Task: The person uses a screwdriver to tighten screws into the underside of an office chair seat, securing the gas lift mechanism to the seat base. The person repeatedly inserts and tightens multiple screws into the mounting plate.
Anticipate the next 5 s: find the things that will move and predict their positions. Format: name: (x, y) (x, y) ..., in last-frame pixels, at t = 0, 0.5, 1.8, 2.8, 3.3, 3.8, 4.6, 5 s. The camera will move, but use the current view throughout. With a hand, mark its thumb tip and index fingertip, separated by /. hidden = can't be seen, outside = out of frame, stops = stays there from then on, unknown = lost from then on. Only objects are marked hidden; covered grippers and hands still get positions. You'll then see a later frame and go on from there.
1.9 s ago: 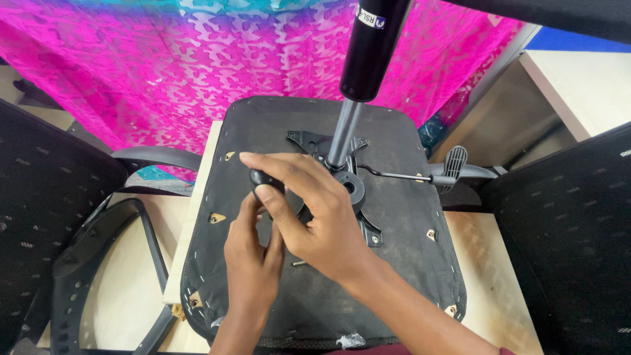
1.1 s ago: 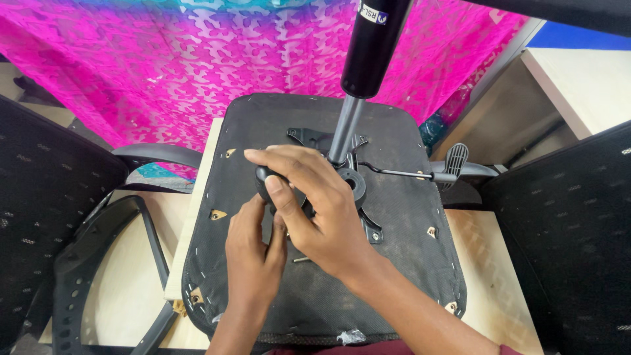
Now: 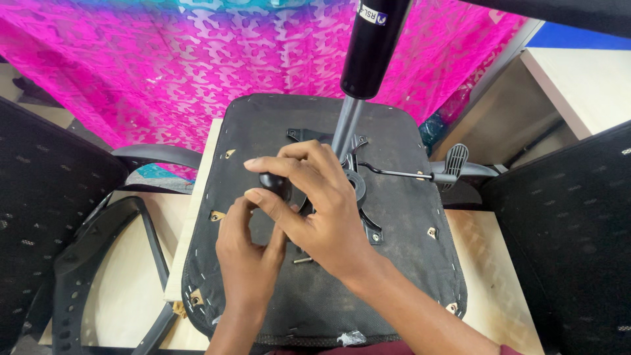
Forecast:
black-handled screwdriver: (275, 187) (277, 192) (279, 190) (274, 192) (284, 196) (290, 190) (296, 183) (339, 171)
left hand: (288, 216)/(266, 200) (285, 220)/(271, 204) (285, 221)/(267, 201) (279, 215)/(267, 189) (267, 234)/(269, 208) (274, 236)/(269, 213) (308, 256)/(298, 241) (310, 258)/(299, 248)
right hand: (254, 197)/(254, 166) (255, 196)/(253, 172) (252, 194)/(252, 169) (275, 191)/(262, 167) (272, 185)/(265, 161) (274, 187)/(272, 157) (278, 184)/(286, 140) (363, 132)/(376, 98)

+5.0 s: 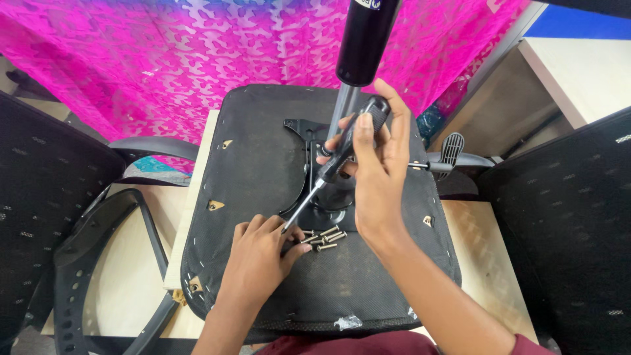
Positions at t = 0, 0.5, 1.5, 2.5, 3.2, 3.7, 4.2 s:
black-handled screwdriver: (337, 160) (361, 182) (357, 153) (364, 140) (400, 106) (371, 114) (368, 114)
silver screw: hidden hidden (301, 174) (336, 139) (379, 121) hidden hidden
left hand: (309, 248)/(297, 238) (305, 246)/(300, 234) (298, 180)/(298, 156) (319, 136)/(331, 149) (373, 173)/(362, 150) (368, 175)/(366, 163) (368, 174)/(367, 165)
right hand: (362, 120)/(375, 86) (366, 114)/(364, 103) (324, 158)/(327, 155) (335, 148)/(339, 133) (385, 120)/(392, 115) (368, 120)/(370, 113) (360, 126)/(368, 114)

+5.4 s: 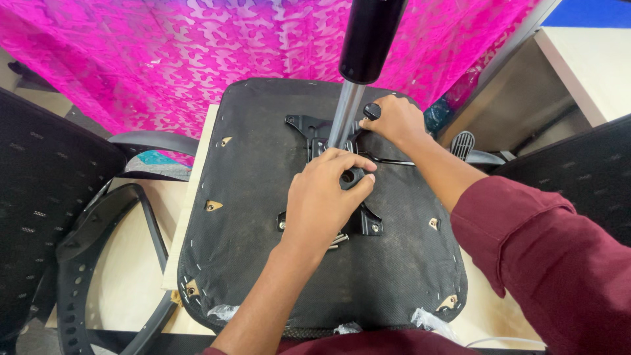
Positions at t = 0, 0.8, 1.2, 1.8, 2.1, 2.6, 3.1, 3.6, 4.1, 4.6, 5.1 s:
black-handled screwdriver: (374, 112) (371, 106) (415, 89) (420, 72) (417, 74) (418, 79) (419, 81) (420, 81) (398, 75) (396, 69) (395, 71)
right hand: (362, 126)/(374, 109) (358, 117)/(375, 109) (405, 51)/(420, 34) (427, 40)/(454, 26) (424, 44)/(452, 31) (425, 47)/(456, 34) (427, 51)/(456, 38) (429, 50)/(457, 41) (400, 43)/(419, 17) (410, 32)/(413, 7) (401, 38)/(412, 21)

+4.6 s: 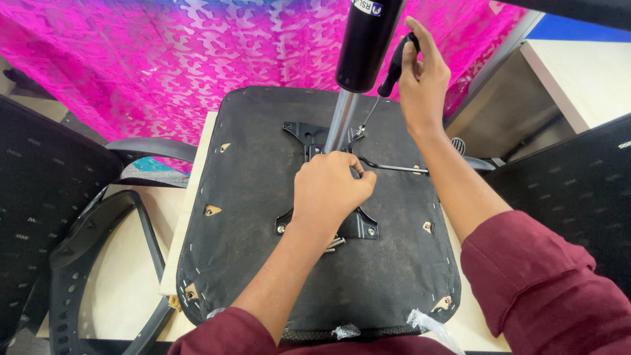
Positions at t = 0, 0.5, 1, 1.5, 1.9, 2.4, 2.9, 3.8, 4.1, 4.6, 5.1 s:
left hand: (368, 174)/(356, 175) (368, 176)/(359, 176) (367, 174)/(357, 176) (365, 166)/(355, 170) (366, 164)/(357, 167) (367, 161)/(358, 166) (364, 159)/(355, 170) stops
right hand: (404, 44)/(407, 21) (396, 49)/(406, 34) (408, 43)/(412, 22) (398, 54)/(407, 25) (394, 52)/(406, 32) (409, 47)/(409, 34) (407, 49)/(410, 21) (394, 49)/(402, 32) (392, 51)/(400, 32) (403, 44)/(408, 14) (393, 48)/(400, 30)

